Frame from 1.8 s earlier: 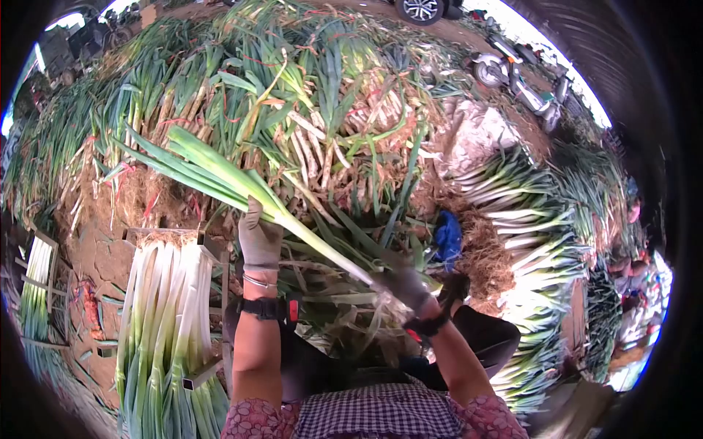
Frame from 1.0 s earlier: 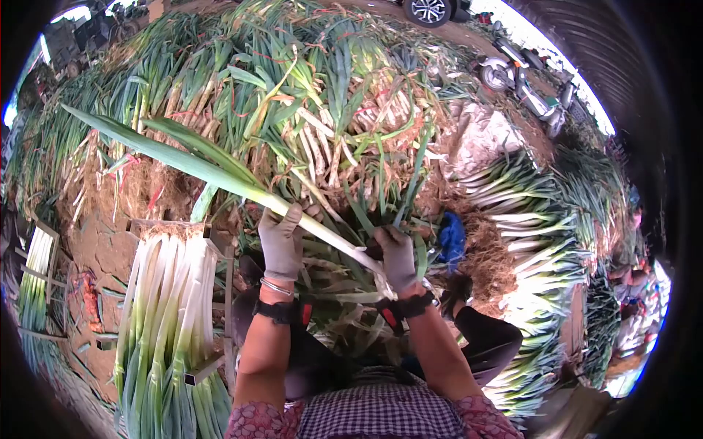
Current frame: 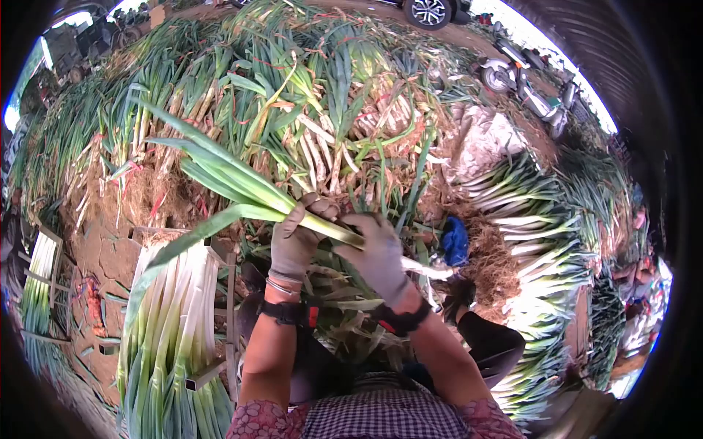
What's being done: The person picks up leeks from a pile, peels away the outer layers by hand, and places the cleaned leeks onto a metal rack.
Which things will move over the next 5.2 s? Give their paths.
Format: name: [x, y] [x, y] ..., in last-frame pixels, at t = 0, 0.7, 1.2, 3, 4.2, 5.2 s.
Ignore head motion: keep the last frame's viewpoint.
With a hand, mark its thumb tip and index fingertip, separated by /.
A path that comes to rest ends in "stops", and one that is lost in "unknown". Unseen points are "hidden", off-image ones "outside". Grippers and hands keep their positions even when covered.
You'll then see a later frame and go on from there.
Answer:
long leek with straight white stalk: [299, 215] [281, 216] [271, 214] [354, 224] [528, 375] hidden
curved leek with short leaves: [302, 184] [302, 184] [302, 184] [302, 184] [302, 184] [299, 149]
left hand: [297, 205]/[314, 198] [270, 200]/[292, 196] [252, 192]/[270, 187] [310, 186]/[348, 192] [401, 262]/[400, 259] [339, 239]/[340, 226]
right hand: [347, 239]/[353, 226] [372, 228]/[367, 223] [383, 283]/[394, 260] [546, 314]/[547, 313] [535, 367]/[537, 367] [351, 199]/[355, 199]

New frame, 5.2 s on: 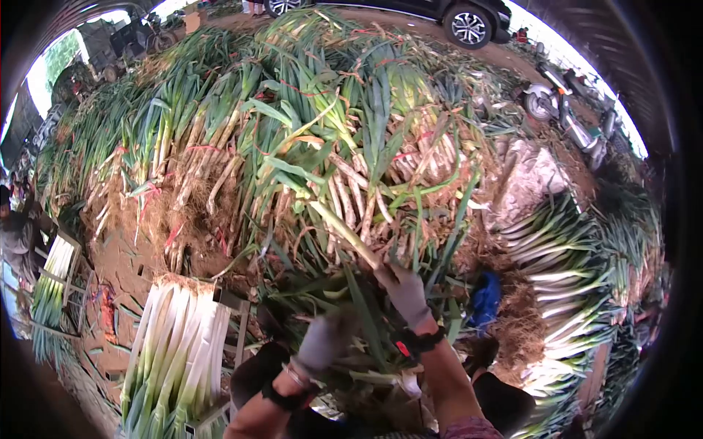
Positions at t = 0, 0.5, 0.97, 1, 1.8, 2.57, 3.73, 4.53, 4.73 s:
curved leek with short leaves: [321, 210] [357, 311] [345, 312] [349, 316] [314, 301] [345, 301] [310, 291] [332, 305] [320, 305]
left hand: [356, 327]/[360, 311] [344, 314]/[354, 324] [321, 319]/[337, 312] [324, 318]/[337, 310] [291, 289]/[299, 279] [322, 296]/[350, 281] [284, 282]/[303, 283] [344, 314]/[341, 307] [321, 300]/[321, 295]
right hand: [378, 275]/[383, 272] [416, 402]/[412, 397] [388, 397]/[390, 382] [382, 394]/[388, 375] [366, 353]/[371, 347] [360, 358]/[363, 344] [433, 406]/[431, 398] [352, 341]/[363, 330] [345, 369]/[350, 364]

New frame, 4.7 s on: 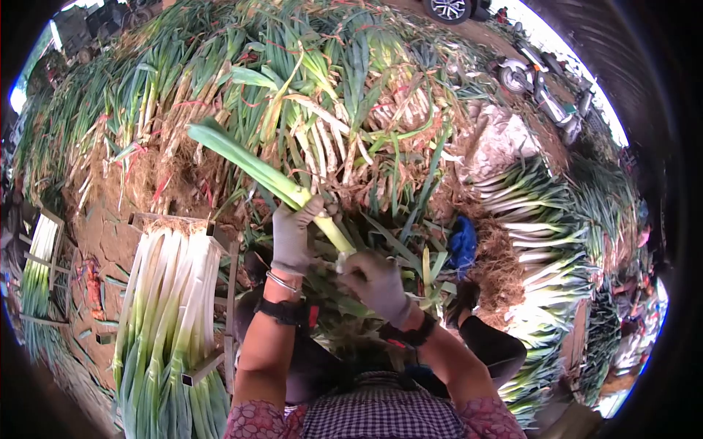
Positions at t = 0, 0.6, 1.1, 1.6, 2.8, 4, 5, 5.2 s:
curved leek with short leaves: [316, 213] [302, 217] [319, 215] [319, 224] [307, 218] [300, 232] [303, 215] [406, 238]
left hand: [321, 196]/[320, 196] [297, 188]/[296, 188] [308, 191]/[318, 187] [318, 207]/[324, 208] [298, 191]/[309, 201] [234, 194]/[249, 195] [278, 202]/[282, 205] [343, 177]/[351, 176]
right hand: [344, 275]/[350, 266] [396, 248]/[381, 248] [347, 246]/[358, 230] [347, 245]/[353, 237] [370, 271]/[382, 257] [456, 314]/[445, 314] [466, 323]/[465, 301] [493, 327]/[504, 313]

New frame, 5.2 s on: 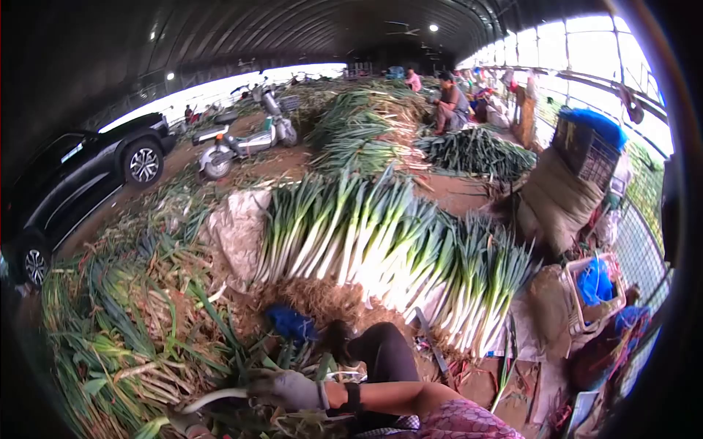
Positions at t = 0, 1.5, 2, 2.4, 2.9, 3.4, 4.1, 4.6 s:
leek with many broad floppy leaves: [157, 360] [157, 360] [157, 360] [145, 361] [188, 415] [178, 433] outside [172, 435]
left hand: [166, 400]/[170, 394] [226, 417]/[230, 416] [172, 435]/[173, 428] outside/[183, 433] [177, 416]/[177, 409] [175, 428]/[177, 421] [163, 432]/[164, 416] [157, 429]/[162, 415]
right hand: [262, 400]/[250, 389] [321, 273]/[314, 263] [195, 390]/[188, 382] [177, 381]/[176, 385] [260, 425]/[262, 428] [194, 435]/[189, 423] outside/[193, 434] [180, 438]/[175, 429]

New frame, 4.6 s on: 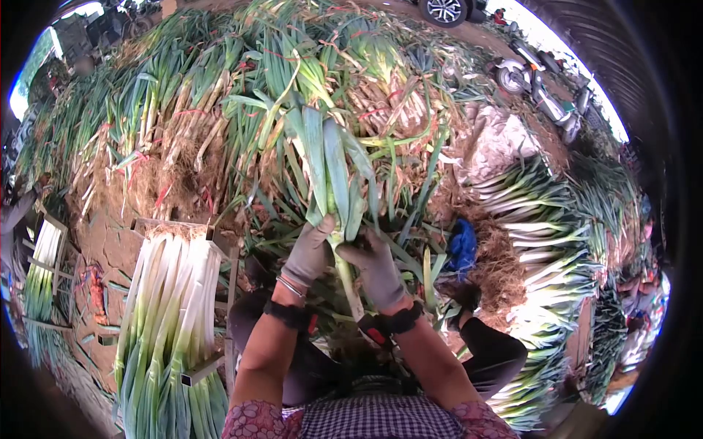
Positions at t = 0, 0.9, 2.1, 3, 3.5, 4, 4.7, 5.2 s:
leek with many broad floppy leaves: [336, 236] [316, 232] [295, 218] [350, 207] [377, 225] [367, 232] [383, 246] [342, 220]
left hand: [324, 212]/[344, 202] [304, 213]/[332, 212] [313, 214]/[303, 205] [340, 205]/[346, 191] [367, 223]/[379, 214] [364, 241]/[366, 231] [387, 234]/[389, 225] [331, 212]/[329, 199]
right hand: [342, 250]/[345, 232] [391, 290]/[400, 275] [348, 265]/[353, 256] [400, 300]/[391, 294] [379, 234]/[381, 218] [358, 246]/[362, 229] [387, 257]/[386, 243] [440, 317]/[434, 308]

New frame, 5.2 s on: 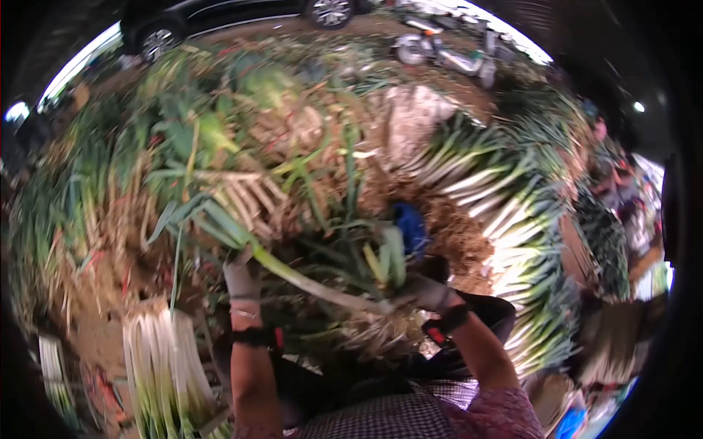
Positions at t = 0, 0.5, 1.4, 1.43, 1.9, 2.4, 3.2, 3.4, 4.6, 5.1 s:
leek with many broad floppy leaves: [258, 252] [251, 254] [282, 266] [283, 266] [278, 268] [239, 265] [234, 257] [234, 257] [211, 247] [233, 246]
left hand: [251, 249]/[246, 238] [247, 251]/[248, 241] [277, 248]/[283, 241] [275, 247]/[282, 240] [262, 252]/[273, 245] [226, 251]/[237, 248] [242, 244]/[247, 246] [235, 243]/[241, 247] [228, 246]/[230, 241] [255, 246]/[254, 242]
right hand: [393, 304]/[384, 298] [298, 290]/[299, 265] [294, 271]/[293, 246] [295, 271]/[293, 246] [295, 270]/[289, 249] [373, 267]/[375, 255] [373, 346]/[377, 337] [372, 331]/[370, 301] [302, 282]/[304, 268] [303, 285]/[307, 273]

